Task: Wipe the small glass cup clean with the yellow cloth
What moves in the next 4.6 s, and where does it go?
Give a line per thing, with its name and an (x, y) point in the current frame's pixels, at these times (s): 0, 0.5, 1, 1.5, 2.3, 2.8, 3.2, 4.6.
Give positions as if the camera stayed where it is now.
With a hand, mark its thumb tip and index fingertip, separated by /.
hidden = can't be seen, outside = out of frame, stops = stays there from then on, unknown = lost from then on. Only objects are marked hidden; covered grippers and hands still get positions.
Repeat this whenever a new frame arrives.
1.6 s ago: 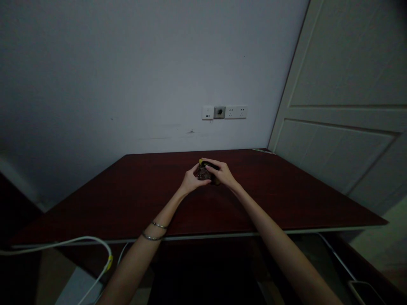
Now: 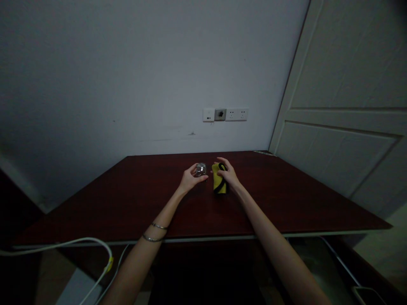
yellow cloth with black trim: (219, 179) (221, 189) (220, 190) (221, 190) (222, 193) (221, 178) (213, 164) (201, 170)
left hand: (207, 177)/(203, 166) (209, 179)/(205, 168) (209, 178)/(207, 170) (207, 188)/(201, 161) (209, 185)/(207, 166) (208, 181)/(203, 164) (210, 182)/(205, 165) (206, 177)/(200, 165)
right hand: (218, 172)/(218, 158) (210, 186)/(208, 164) (205, 188)/(206, 166) (208, 177)/(208, 168) (208, 172)/(204, 173) (220, 163)/(218, 157) (209, 155)/(212, 148) (200, 177)/(195, 170)

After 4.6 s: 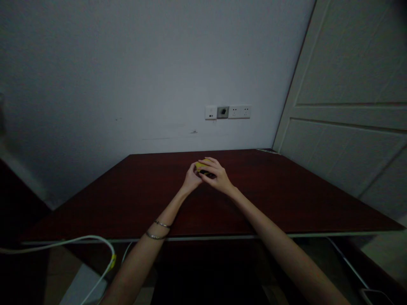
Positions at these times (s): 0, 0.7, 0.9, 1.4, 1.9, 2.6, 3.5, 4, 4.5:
yellow cloth with black trim: (203, 169) (205, 166) (209, 165) (206, 167) (206, 164) (208, 165) (209, 166) (208, 166) (212, 169)
right hand: (202, 176)/(198, 169) (202, 172)/(198, 164) (205, 162)/(203, 157) (202, 173)/(198, 167) (202, 169)/(200, 162) (207, 167)/(205, 159) (208, 162)/(205, 157) stops

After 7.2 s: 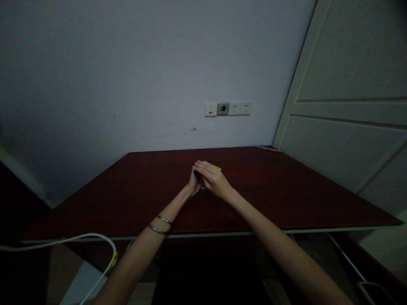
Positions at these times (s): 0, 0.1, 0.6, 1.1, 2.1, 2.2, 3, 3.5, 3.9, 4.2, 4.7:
small clear glass cup: (200, 179) (199, 178) (202, 174) (202, 172) (203, 173) (203, 173) (202, 172) (201, 171) (199, 170) (196, 169) (205, 170)
yellow cloth with black trim: (214, 170) (203, 174) (210, 170) (215, 175) (215, 174) (215, 175) (218, 180) (218, 179) (214, 178) (209, 177) (209, 168)
left hand: (196, 166)/(207, 172) (195, 165)/(206, 170) (197, 163)/(204, 173) (195, 162)/(207, 171) (197, 164)/(207, 174) (197, 163)/(207, 173) (194, 163)/(206, 173) (193, 163)/(207, 173) (189, 162)/(203, 171) (187, 162)/(200, 170) (196, 162)/(207, 169)
right hand: (202, 176)/(193, 169) (202, 173)/(193, 167) (208, 166)/(202, 159) (213, 163)/(210, 158) (211, 171)/(213, 160) (213, 169)/(213, 160) (215, 171)/(214, 164) (215, 175)/(213, 165) (211, 179)/(208, 168) (210, 181)/(205, 170) (198, 191)/(191, 180)

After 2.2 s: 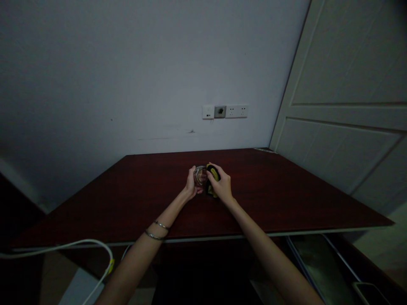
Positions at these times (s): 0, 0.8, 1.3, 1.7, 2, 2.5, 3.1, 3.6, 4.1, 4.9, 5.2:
yellow cloth with black trim: (212, 179) (215, 183) (215, 182) (211, 182) (206, 180) (206, 172) (206, 162) (210, 168) (208, 174) (206, 167) (211, 171)
left hand: (195, 167)/(205, 177) (191, 166)/(204, 176) (190, 166)/(205, 176) (187, 166)/(200, 174) (185, 166)/(197, 173) (194, 166)/(204, 173) (193, 165)/(204, 176) (192, 166)/(204, 175) (190, 164)/(201, 169) (195, 166)/(207, 180) (193, 165)/(208, 178)
right hand: (210, 173)/(210, 164) (212, 175)/(211, 167) (212, 178)/(210, 169) (209, 182)/(206, 172) (207, 185)/(202, 173) (195, 195)/(188, 184) (209, 170)/(204, 159) (203, 180)/(192, 174) (208, 190)/(194, 188) (205, 167)/(199, 163) (211, 169)/(206, 162)

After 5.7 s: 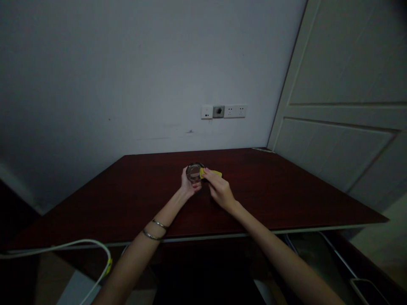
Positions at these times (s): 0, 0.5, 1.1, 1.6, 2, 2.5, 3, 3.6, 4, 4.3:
right hand: (211, 183)/(201, 175) (202, 190)/(192, 185) (206, 180)/(195, 171) (209, 180)/(197, 171) (203, 188)/(191, 181) (204, 178)/(194, 169) (204, 183)/(193, 176) (203, 190)/(191, 182) (205, 179)/(194, 170) (206, 190)/(194, 181)

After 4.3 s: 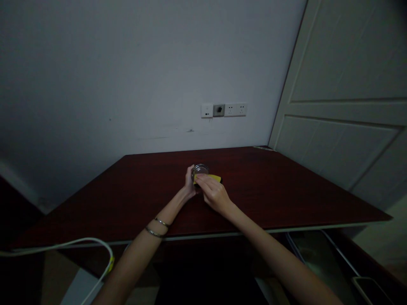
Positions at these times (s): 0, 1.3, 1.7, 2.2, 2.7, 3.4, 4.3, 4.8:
yellow cloth with black trim: (209, 179) (210, 174) (209, 176) (208, 168) (212, 178) (207, 184) (205, 191) (220, 175)
left hand: (193, 166)/(202, 173) (195, 166)/(201, 172) (194, 164)/(201, 170) (197, 166)/(205, 179) (191, 165)/(207, 174) (190, 166)/(205, 171) (199, 169)/(205, 176) (197, 166)/(210, 177)
right hand: (206, 188)/(194, 179) (202, 187)/(192, 182) (201, 189)/(192, 185) (212, 170)/(204, 162) (216, 175)/(209, 167) (209, 189)/(201, 183) (203, 180)/(194, 171) (221, 166)/(214, 159)

